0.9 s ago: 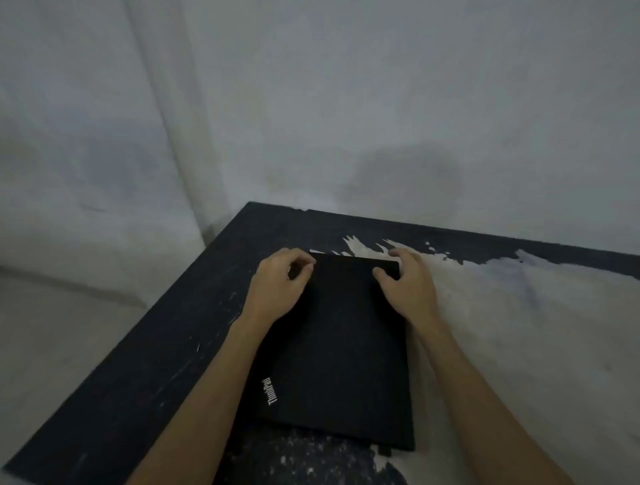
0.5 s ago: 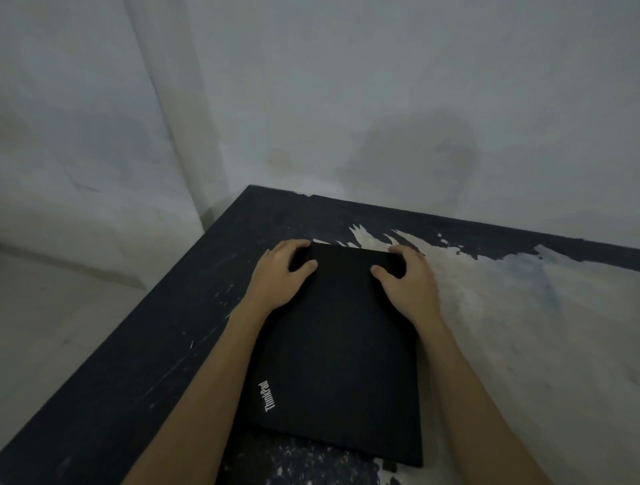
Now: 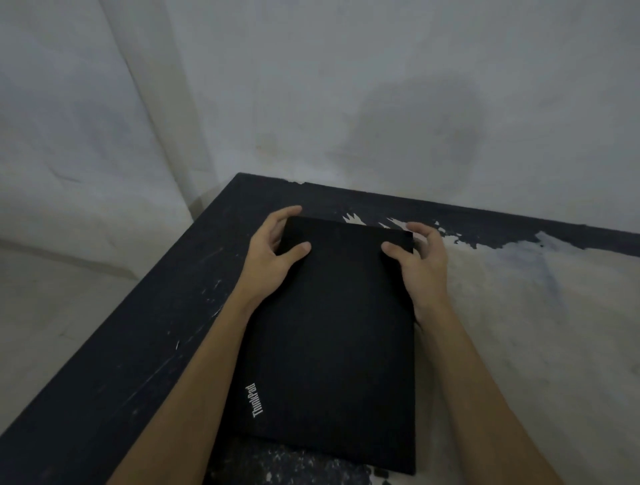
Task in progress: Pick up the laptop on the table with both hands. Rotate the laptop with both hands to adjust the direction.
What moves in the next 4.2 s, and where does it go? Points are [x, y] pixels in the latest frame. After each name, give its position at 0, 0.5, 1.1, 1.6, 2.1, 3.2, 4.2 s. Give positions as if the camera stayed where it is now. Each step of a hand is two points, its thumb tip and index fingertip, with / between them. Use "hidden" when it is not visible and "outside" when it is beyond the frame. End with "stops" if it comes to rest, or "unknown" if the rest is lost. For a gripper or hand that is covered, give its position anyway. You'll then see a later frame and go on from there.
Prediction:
black ThinkPad laptop: [330, 333] [341, 331] [426, 264] [452, 245] [444, 239] [468, 221] [404, 179]
left hand: [307, 248]/[301, 213] [316, 243]/[312, 207] [351, 225]/[359, 208] [381, 217]/[331, 191] [362, 210]/[322, 190] [381, 209]/[383, 194] [344, 172]/[328, 171]
right hand: [382, 242]/[401, 224] [413, 233]/[411, 227] [533, 231]/[534, 229] [564, 249]/[571, 249] [544, 231]/[563, 234] [496, 221]/[520, 209] [496, 209]/[484, 198]

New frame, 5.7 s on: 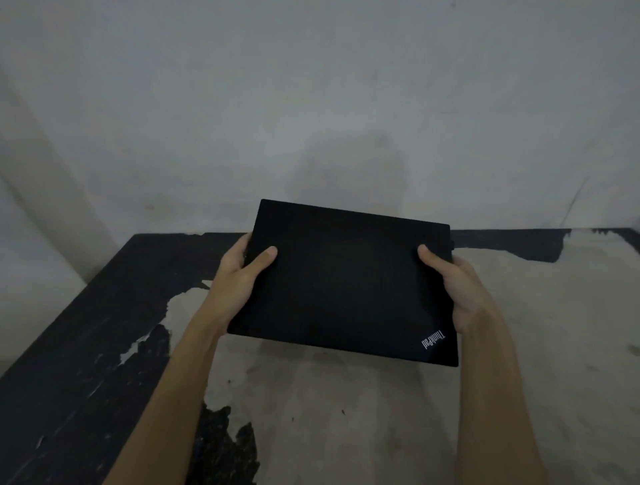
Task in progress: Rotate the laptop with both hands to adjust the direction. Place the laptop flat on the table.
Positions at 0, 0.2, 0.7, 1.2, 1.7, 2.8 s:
black ThinkPad laptop: [349, 281] [375, 281] [402, 279] [396, 283] [393, 287] [375, 280]
left hand: [273, 246]/[275, 230] [299, 255]/[299, 243] [334, 259]/[329, 250] [334, 261]/[325, 259] [333, 265]/[320, 263] [312, 261]/[300, 265]
right hand: [416, 247]/[409, 251] [436, 241]/[431, 242] [451, 243]/[450, 247] [446, 246]/[452, 259] [445, 252]/[465, 265] [427, 255]/[446, 249]

